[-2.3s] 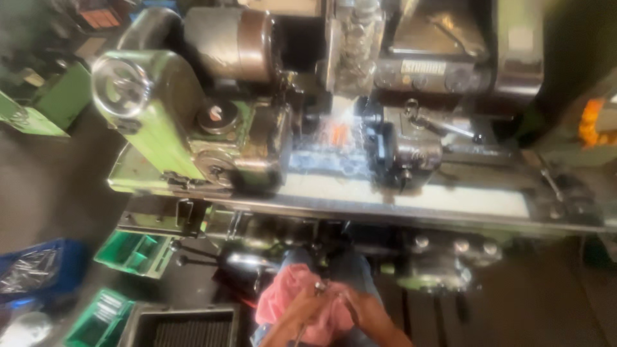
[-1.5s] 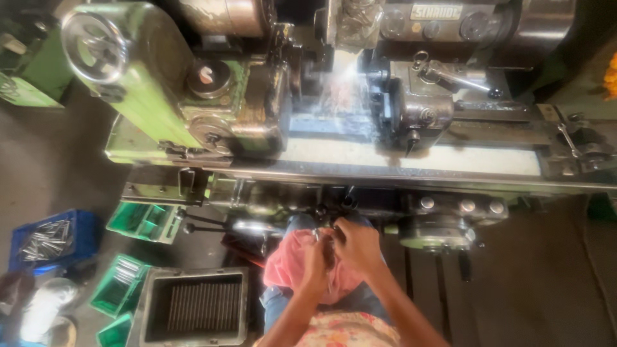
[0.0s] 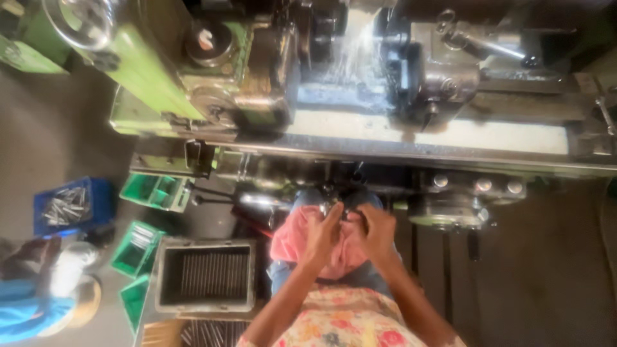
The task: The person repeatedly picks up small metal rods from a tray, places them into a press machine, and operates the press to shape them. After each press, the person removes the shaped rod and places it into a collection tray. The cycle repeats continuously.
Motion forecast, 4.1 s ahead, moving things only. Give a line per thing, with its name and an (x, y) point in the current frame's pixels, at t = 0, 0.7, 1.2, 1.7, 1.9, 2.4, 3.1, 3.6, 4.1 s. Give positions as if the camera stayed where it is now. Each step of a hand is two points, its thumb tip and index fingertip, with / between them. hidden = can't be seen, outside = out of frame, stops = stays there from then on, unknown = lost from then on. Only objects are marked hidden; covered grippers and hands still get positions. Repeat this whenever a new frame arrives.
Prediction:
thin steel rod: (328, 227) (330, 247) (334, 154) (370, 65) (370, 48) (365, 68) (361, 51) (362, 49) (362, 42)
thin steel rod: (360, 38) (360, 38) (360, 38) (360, 38) (360, 38) (365, 75) (362, 58) (360, 56) (356, 49)
chrome lever with black knob: (498, 50) (498, 50) (485, 46) (494, 53) (494, 56) (484, 66) (495, 55) stops
left hand: (339, 208)/(334, 220) (335, 225)/(336, 229) (332, 139)/(349, 145) (358, 40)/(357, 42) (362, 40)/(360, 38) (359, 54)/(357, 45) (364, 63)/(349, 44) (364, 59)/(347, 38) (361, 50)/(343, 42)
right hand: (355, 216)/(357, 211) (448, 212)/(439, 215) (500, 59)/(527, 57) (507, 78)/(519, 75) (511, 78)/(524, 74) (494, 100)/(515, 96) (517, 75)/(535, 70) (518, 76)/(535, 70) (523, 74)/(536, 70)

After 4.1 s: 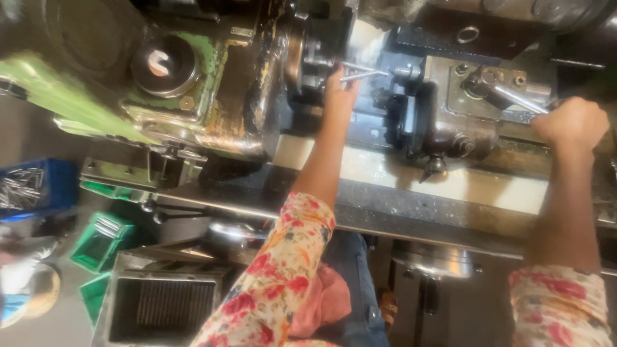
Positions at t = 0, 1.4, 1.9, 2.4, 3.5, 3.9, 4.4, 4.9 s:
thin steel rod: (357, 76) (357, 83) (262, 100) (287, 278) (304, 319) (288, 298) (301, 319) (193, 305)
small metal clamp with ring end: hidden hidden (250, 97) (288, 269) (309, 304) (296, 283) (314, 283) (400, 292)
left hand: (363, 66)/(342, 53) (355, 59)/(345, 56) (279, 108)/(255, 90) (299, 272)/(293, 258) (326, 296)/(310, 294) (302, 275)/(296, 285) (308, 280)/(316, 294) (203, 293)/(195, 276)
right hand: (540, 119)/(555, 115) (549, 127)/(567, 122) (409, 234)/(404, 225) (379, 248)/(380, 248) (338, 283)/(330, 296) (314, 280)/(315, 285) (327, 290)/(330, 286) (397, 291)/(404, 291)

